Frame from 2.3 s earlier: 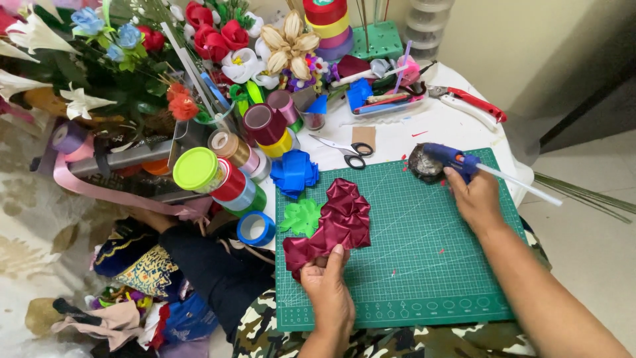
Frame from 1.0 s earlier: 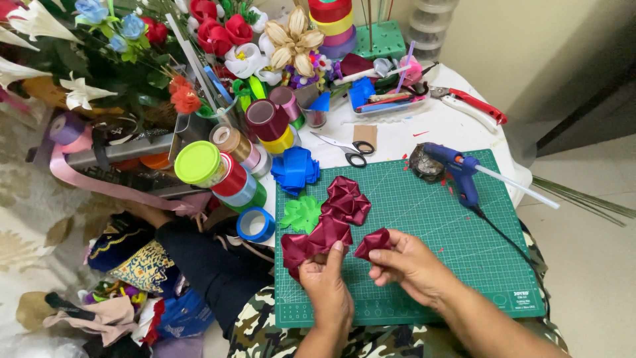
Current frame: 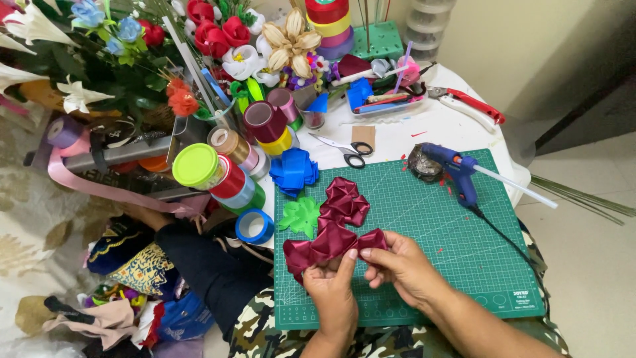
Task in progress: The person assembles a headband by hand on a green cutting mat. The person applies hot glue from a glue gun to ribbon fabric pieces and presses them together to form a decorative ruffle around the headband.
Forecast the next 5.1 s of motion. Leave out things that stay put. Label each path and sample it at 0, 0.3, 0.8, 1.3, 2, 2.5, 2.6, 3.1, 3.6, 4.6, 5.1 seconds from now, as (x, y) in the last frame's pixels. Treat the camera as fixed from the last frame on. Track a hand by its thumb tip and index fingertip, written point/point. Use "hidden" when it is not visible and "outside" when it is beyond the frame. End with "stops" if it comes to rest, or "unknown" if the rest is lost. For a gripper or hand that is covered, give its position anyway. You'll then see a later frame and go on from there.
blue hot glue gun: (455, 166) (455, 166) (455, 166) (455, 166) (458, 167) (441, 269) (436, 272) (432, 274) (430, 274) (459, 166) (459, 166)
maroon ribbon ruffle strip: (316, 250) (318, 250) (327, 247) (329, 246) (329, 239) (327, 238) (327, 238) (326, 238) (324, 237) (298, 233) (302, 238)
folded maroon ribbon petal: (372, 242) (371, 244) (377, 248) (376, 248) (370, 242) (362, 238) (362, 238) (361, 237) (358, 237) hidden hidden
left hand: (354, 251)/(342, 247) (354, 251)/(343, 247) (363, 253)/(347, 248) (367, 254)/(360, 249) (359, 253)/(337, 247) (360, 250)/(339, 239) (359, 251)/(336, 243) (359, 252)/(332, 249) (356, 252)/(331, 249) (317, 241)/(301, 232) (323, 246)/(301, 228)
right hand: (361, 254)/(361, 248) (363, 252)/(358, 235) (365, 245)/(365, 239) (366, 246)/(367, 245) (451, 183)/(452, 181) (441, 290)/(438, 280) (436, 292)/(439, 268) (432, 294)/(439, 270) (431, 293)/(436, 271) (394, 212)/(377, 195) (358, 211)/(350, 202)

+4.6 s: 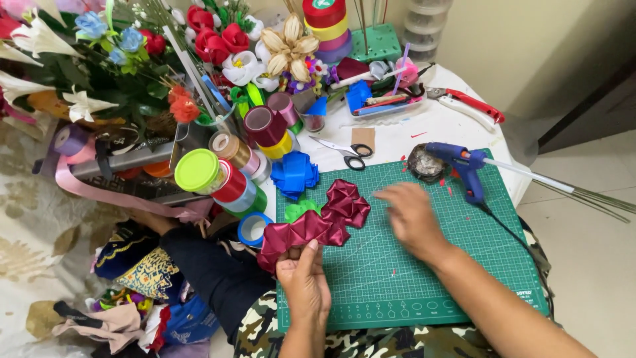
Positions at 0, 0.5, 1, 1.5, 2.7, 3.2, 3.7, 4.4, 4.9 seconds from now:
blue hot glue gun: (462, 163) (462, 163) (462, 163) (462, 163) (462, 163) (462, 163) (462, 163) (461, 191) (434, 266)
maroon ribbon ruffle strip: (296, 233) (301, 239) (304, 240) (311, 243) (314, 250) (313, 247) (311, 234) stops
folded maroon ribbon petal: hidden (347, 206) (373, 258) (373, 262) (366, 264) (365, 256) (359, 245) (353, 215) (355, 220)
left hand: (315, 241)/(299, 232) (322, 246)/(300, 228) (335, 249)/(315, 247) (343, 255)/(322, 244) (352, 258)/(331, 272) (353, 259)/(330, 260) (357, 259)/(335, 235) (354, 233)/(339, 247) (361, 234)/(342, 211)
right hand: (392, 211)/(375, 195) (357, 211)/(349, 201) (368, 260)/(369, 265) (361, 260)/(366, 270) (359, 250)/(362, 255) (359, 256)/(355, 239) (418, 218)/(430, 209) (455, 206)/(447, 204) (428, 280)/(430, 259)

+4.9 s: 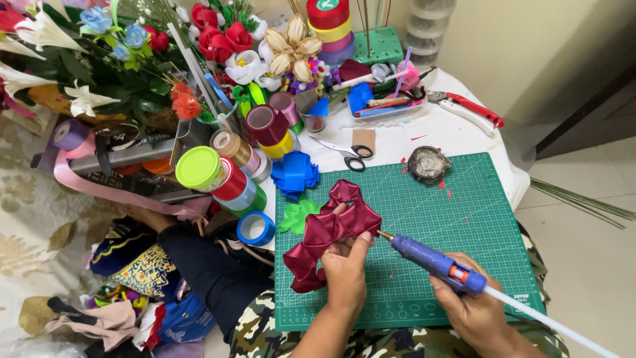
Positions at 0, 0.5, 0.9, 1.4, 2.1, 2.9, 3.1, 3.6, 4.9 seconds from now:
blue hot glue gun: (440, 266) (439, 265) (438, 259) (456, 159) (456, 164) stops
maroon ribbon ruffle strip: (318, 234) (319, 236) (315, 235) (283, 234) (284, 235) (296, 236) (296, 236) (305, 238) (317, 240)
folded maroon ribbon petal: (357, 214) (357, 214) (357, 214) (357, 214) (357, 211) (383, 239) (386, 240) (386, 249) (384, 252)
left hand: (368, 233)/(350, 210) (369, 237)/(351, 212) (362, 237)/(360, 232) (325, 229)/(302, 209) (321, 230)/(320, 230) (338, 233)/(339, 234) (338, 232)/(339, 235) (350, 236)/(348, 233) (371, 245)/(370, 243)
right hand: (433, 279)/(436, 259) (430, 280)/(431, 268) (433, 272)/(436, 267) (450, 168)/(455, 162) (363, 225)/(360, 214) (391, 245)/(386, 238) (391, 251)/(390, 237) (378, 249)/(385, 255) (376, 261)/(377, 249)

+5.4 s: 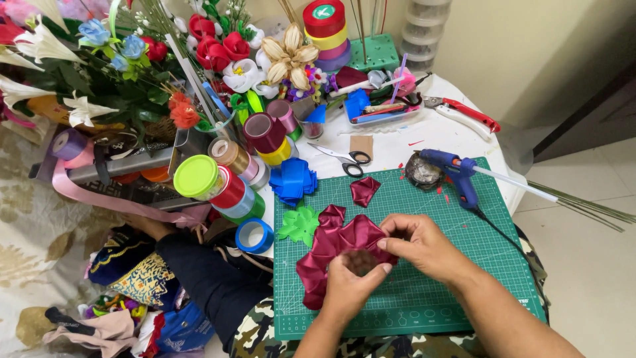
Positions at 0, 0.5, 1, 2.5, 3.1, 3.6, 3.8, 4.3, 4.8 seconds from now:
blue hot glue gun: (454, 170) (454, 170) (449, 166) (423, 269) (456, 185) (452, 176) stops
maroon ribbon ruffle strip: (327, 244) (325, 238) (313, 223) (312, 227) (298, 228) (289, 231) (293, 232) (300, 235) (300, 236)
folded maroon ribbon petal: (384, 251) (386, 242) (358, 226) (355, 226) hidden hidden hidden hidden hidden
folded maroon ribbon petal: (364, 191) (364, 191) (364, 191) (364, 191) (364, 191) (364, 191) (364, 191) (371, 204) (381, 231)
left hand: (389, 264)/(384, 257) (389, 262)/(372, 261) (361, 242)/(343, 240) (358, 243)/(345, 241) (341, 239)/(328, 241) (325, 236)/(312, 239) (332, 238)/(320, 241) (341, 242)/(330, 245) (340, 245)/(329, 247)
right hand: (378, 243)/(383, 247) (375, 247)/(375, 238) (440, 182)/(448, 171) (419, 282)/(422, 277) (451, 198)/(457, 199) (437, 219)/(445, 226) (383, 205)/(371, 182) (377, 218)/(383, 216) (370, 235)/(390, 210)

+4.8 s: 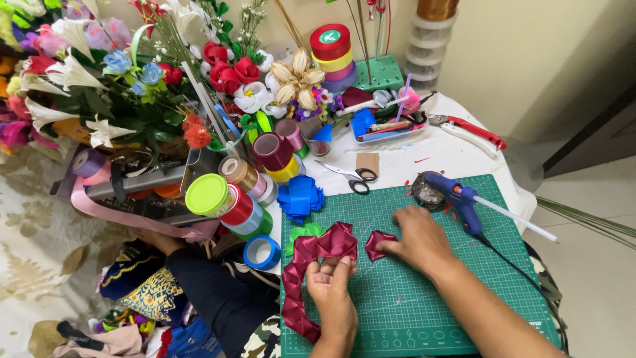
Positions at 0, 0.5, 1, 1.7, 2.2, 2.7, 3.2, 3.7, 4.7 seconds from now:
blue hot glue gun: (456, 196) (456, 196) (456, 196) (456, 196) (456, 196) (456, 196) (456, 196) (456, 196) (425, 281)
maroon ribbon ruffle strip: (306, 250) (301, 249) (310, 249) (313, 249) (315, 248) (319, 247) (321, 250) (317, 247) (305, 245)
folded maroon ribbon petal: (380, 245) (383, 252) (379, 263) (380, 264) (378, 265) (378, 262) (382, 259) (374, 248) hidden
left hand: (346, 258)/(334, 260) (344, 255)/(333, 256) (355, 258)/(346, 258) (364, 261)/(351, 255) (365, 259)/(350, 251) (368, 258)/(356, 255) (380, 265)/(360, 261) (373, 263)/(355, 254) (354, 252)/(337, 259)
right hand: (375, 249)/(395, 224) (378, 258)/(380, 254) (373, 264)/(372, 264) (373, 261)/(374, 265) (374, 259)/(369, 248) (373, 252)/(374, 253) (377, 251)/(377, 250) (440, 232)/(455, 233) (422, 296)/(423, 279)

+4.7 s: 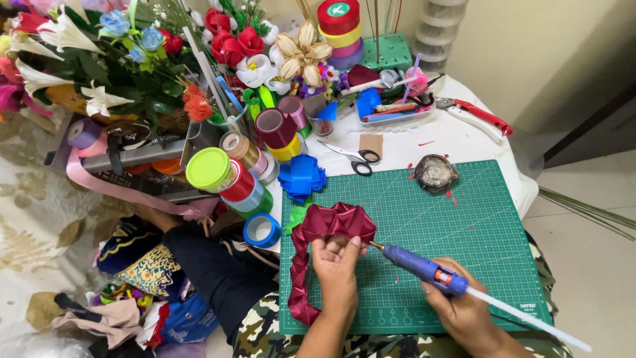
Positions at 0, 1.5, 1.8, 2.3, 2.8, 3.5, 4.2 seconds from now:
blue hot glue gun: (427, 271) (433, 258) (469, 180) (465, 184) stops
maroon ribbon ruffle strip: (306, 231) (307, 229) (287, 227) (267, 230) (268, 232) (283, 230) (290, 230)
folded maroon ribbon petal: hidden hidden hidden (340, 237) (342, 249) (397, 249) (396, 258)
left hand: (356, 239)/(338, 246) (355, 238)/(335, 248) (328, 235)/(314, 238) (305, 233)/(289, 235) (308, 236)/(294, 245) (325, 236)/(309, 247) (332, 239)/(317, 249)
right hand: (423, 285)/(424, 268) (429, 274)/(433, 274) (464, 189)/(467, 190) (407, 243)/(399, 237) (342, 244)/(340, 235) (413, 269)/(428, 251) (394, 263)/(399, 257)

